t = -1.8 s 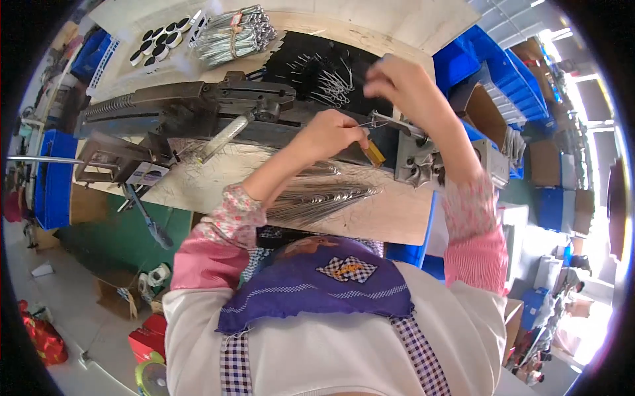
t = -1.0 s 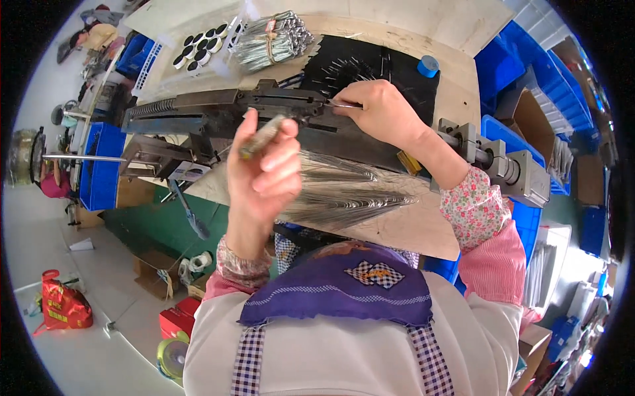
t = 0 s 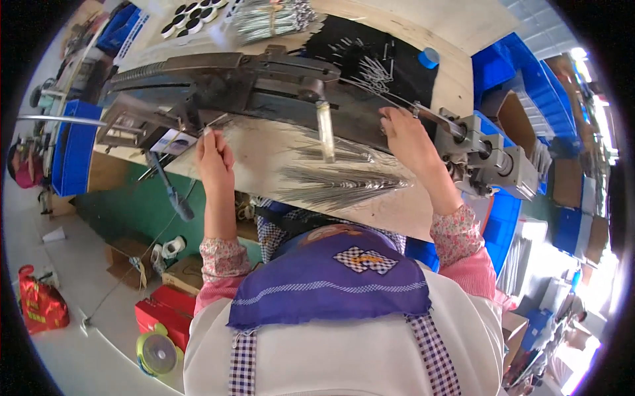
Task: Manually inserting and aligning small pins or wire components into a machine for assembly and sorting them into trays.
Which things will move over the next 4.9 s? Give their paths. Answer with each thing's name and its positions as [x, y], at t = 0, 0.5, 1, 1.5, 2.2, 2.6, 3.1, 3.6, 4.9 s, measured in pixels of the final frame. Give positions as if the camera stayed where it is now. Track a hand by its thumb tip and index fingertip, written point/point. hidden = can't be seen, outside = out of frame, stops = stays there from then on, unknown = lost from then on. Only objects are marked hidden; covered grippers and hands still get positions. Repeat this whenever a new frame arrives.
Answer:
yellow bristle holder: [394, 154] [385, 158] [363, 89] [372, 90] [360, 86] [368, 86] [361, 85] [365, 84] [366, 114]
small flat metal plate: hidden hidden [372, 92] [380, 65] [358, 81] [375, 76] [372, 82] [386, 63] hidden
blue-handled lever: [181, 204] [181, 204] [181, 204] [181, 204] [181, 204] [181, 204] [181, 204] [181, 204] [145, 210]
left hand: [209, 131]/[221, 134] [383, 100]/[386, 117] [363, 94]/[371, 106] [341, 77]/[386, 90] [316, 84]/[364, 85] [321, 79]/[371, 85] [309, 76]/[363, 82] [311, 80]/[363, 87] [153, 202]/[123, 197]
right hand: [386, 122]/[388, 117] [397, 152]/[400, 148] [375, 86]/[367, 82] [377, 74]/[374, 77] [378, 86]/[373, 81] [388, 87]/[378, 82] [389, 86]/[383, 81] [396, 77]/[398, 64] [357, 160]/[358, 150]

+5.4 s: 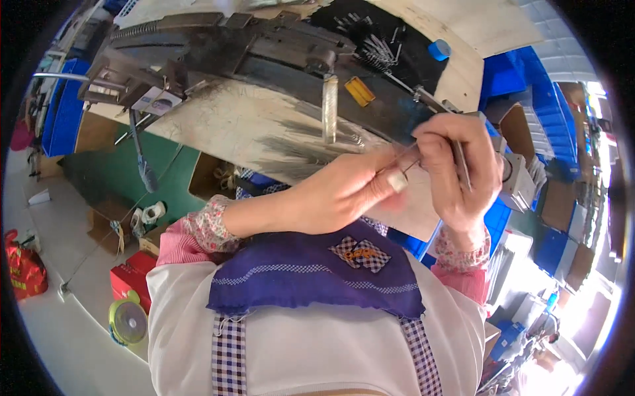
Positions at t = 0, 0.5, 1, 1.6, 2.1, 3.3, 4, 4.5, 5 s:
yellow bristle holder: [359, 91] [359, 91] [359, 91] [359, 91] [359, 91] [417, 139] [455, 89] [376, 67] [354, 63]
small flat metal plate: [461, 164] [393, 90] [388, 79] [381, 66] [353, 58] [440, 143] [421, 80] [405, 44] [372, 65]
pale wrapped clamp handle: [329, 109] [330, 71] [251, 73] [286, 82] [317, 92] [320, 103] stops
folded wire brush stem: [409, 161] [335, 44] [413, 111] [357, 48] [342, 48] [364, 56] stops
left hand: [386, 188]/[396, 159] [338, 87]/[350, 110] [385, 120]/[382, 125] [335, 68]/[335, 68] [317, 80]/[328, 84] [204, 84]/[218, 88] [372, 73]/[377, 90] [364, 67]/[378, 86] [318, 48]/[375, 63]
right hand: [430, 131]/[432, 123] [408, 94]/[403, 80] [420, 50]/[424, 43] [364, 61]/[367, 52] [348, 61]/[350, 53] [426, 130]/[432, 136] [468, 91]/[465, 84] [389, 60]/[378, 53] [403, 77]/[390, 50]

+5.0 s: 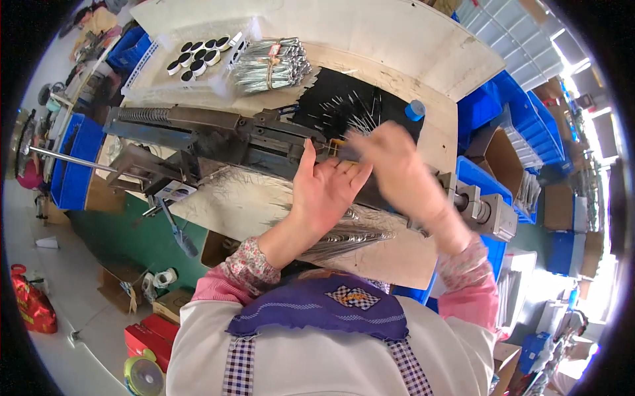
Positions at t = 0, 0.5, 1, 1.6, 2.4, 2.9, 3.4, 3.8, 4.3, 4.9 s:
yellow bristle holder: [337, 148] [344, 150] [344, 150] [344, 151] [339, 176] stops
small flat metal plate: [351, 150] [349, 143] [359, 128] [372, 172] [382, 215] [416, 216] [381, 168] [378, 126] [371, 179] [342, 140]
pale wrapped clamp handle: [313, 195] [313, 195] [313, 195] [313, 195] [313, 195] [313, 195] [330, 174] [256, 174] [256, 174] [255, 164]
blue-handled lever: [185, 242] [185, 242] [185, 242] [185, 242] [144, 241] [179, 243] stops
folded wire brush stem: [343, 152] [343, 152] [343, 152] [343, 152] [343, 152] [343, 152] [367, 155] hidden hidden hidden
folded wire brush stem: hidden hidden hidden hidden hidden [374, 222] [343, 166] [353, 165] [362, 165] [327, 135]
left hand: [306, 140]/[355, 145] [301, 144]/[349, 144] [294, 144]/[345, 148] [314, 139]/[342, 147] [153, 240]/[123, 232] [357, 253]/[362, 228] [354, 200]/[363, 213] [295, 208]/[311, 211] [352, 174]/[351, 171] [256, 141]/[267, 173]
right hand: [378, 156]/[364, 134] [364, 150]/[357, 142] [372, 139]/[368, 131] [372, 172]/[372, 156] [376, 217]/[379, 206] [393, 206]/[393, 198] [389, 173]/[380, 161] [389, 141]/[387, 133] [374, 176]/[377, 173] [330, 144]/[334, 138]

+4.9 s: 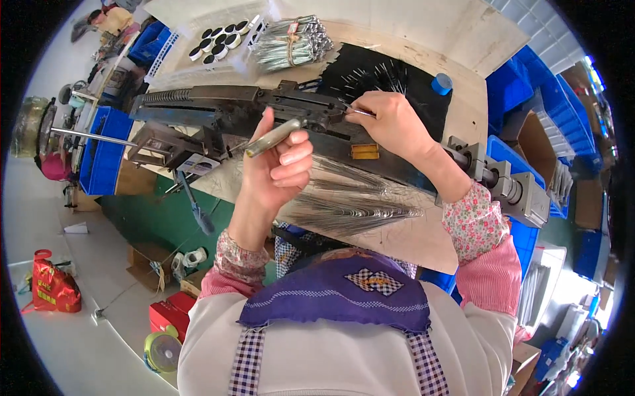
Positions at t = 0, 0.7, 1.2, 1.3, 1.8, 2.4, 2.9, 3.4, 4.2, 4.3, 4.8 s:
yellow bristle holder: [365, 151] [365, 152] [428, 192] [441, 185] [363, 125] [368, 122] [365, 122] [362, 121] [357, 119] [356, 118] [390, 152]
small flat metal plate: [362, 112] [417, 154] [453, 188] [467, 175] [375, 120] [373, 118] [372, 116] [362, 119] [367, 120] hidden hidden
pale wrapped clamp handle: [272, 139] [334, 167] stops
folded wire brush stem: [346, 107] [365, 127] stops
left hand: [273, 116]/[284, 147] [231, 155]/[249, 163] [337, 149]/[347, 165] [405, 143]/[405, 164] [373, 126]/[382, 140] [339, 111]/[388, 116] [318, 122]/[369, 121] [320, 111]/[372, 113] [309, 114]/[359, 122] [307, 108]/[361, 117] [373, 140]/[387, 143]
right hand: [350, 117]/[354, 110] [378, 154]/[370, 143] [433, 186]/[440, 184] [448, 176]/[452, 174] [382, 123]/[372, 116] [398, 108]/[386, 97] [389, 124]/[382, 115] [388, 125]/[376, 116] [388, 137]/[380, 111] [388, 140]/[377, 109] [396, 206]/[394, 196]

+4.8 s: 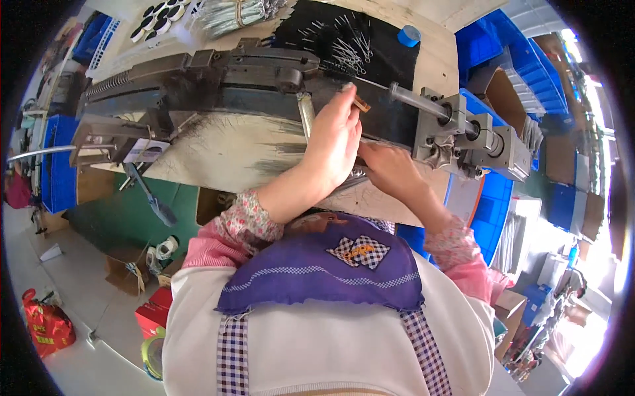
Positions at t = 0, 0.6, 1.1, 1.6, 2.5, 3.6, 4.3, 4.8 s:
yellow bristle holder: [360, 103] [328, 138] [328, 138] [328, 138] [328, 138] [330, 144] [436, 109] [398, 58]
small flat metal plate: hidden hidden [428, 104] [353, 83] [356, 71] hidden [462, 98] hidden
blue-handled lever: [162, 211] [162, 211] [162, 211] [162, 211] hidden [140, 197] [165, 208] [165, 208]
folded wire brush stem: hidden hidden hidden hidden [329, 65] [341, 72] stops
left hand: [341, 91]/[356, 94] [135, 224]/[107, 224] [354, 164]/[361, 161] [289, 100]/[298, 106] [309, 66]/[318, 61] [135, 187]/[122, 185] [208, 123]/[224, 127] [332, 76]/[343, 91]
right hand: [368, 161]/[365, 151] [430, 141]/[433, 130] [399, 101]/[394, 95] [375, 86]/[365, 78] [348, 71]/[344, 62] [347, 144]/[343, 134] [439, 89]/[432, 89] [403, 57]/[398, 45]

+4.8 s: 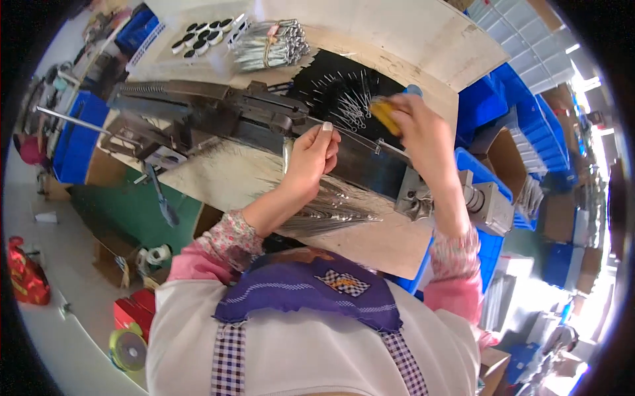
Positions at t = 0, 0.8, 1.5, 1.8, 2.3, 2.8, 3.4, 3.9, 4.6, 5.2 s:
yellow bristle holder: [387, 116] [330, 123] [324, 123] [329, 121] [319, 121] [330, 135] [346, 157] [346, 157] [346, 157] hidden
small flat metal plate: hidden hidden [327, 118] [337, 116] [330, 120] [341, 170] [348, 207] [426, 209] [359, 147] hidden
pale wrapped clamp handle: [288, 155] [288, 155] [288, 155] [288, 155] [288, 155] [288, 155] [288, 155] [288, 155] [310, 149] [240, 138]
folded wire brush stem: hidden hidden hidden hidden hidden hidden [327, 193] [325, 177] [320, 145] [374, 150]
left hand: [331, 128]/[338, 142] [298, 106]/[351, 124] [280, 115]/[333, 120] [285, 111]/[337, 121] [276, 114]/[325, 123] [311, 126]/[329, 129] [178, 195]/[148, 177] [219, 192]/[192, 158] [323, 177]/[331, 190] [363, 158]/[361, 165]
right hand: [393, 115]/[390, 103] [363, 107]/[362, 97] [345, 124]/[340, 116] [353, 125]/[344, 116] [347, 134]/[346, 115] [356, 178]/[353, 164] [346, 213]/[344, 205] [407, 204]/[410, 195] [371, 149]/[361, 135] [377, 104]/[379, 100]

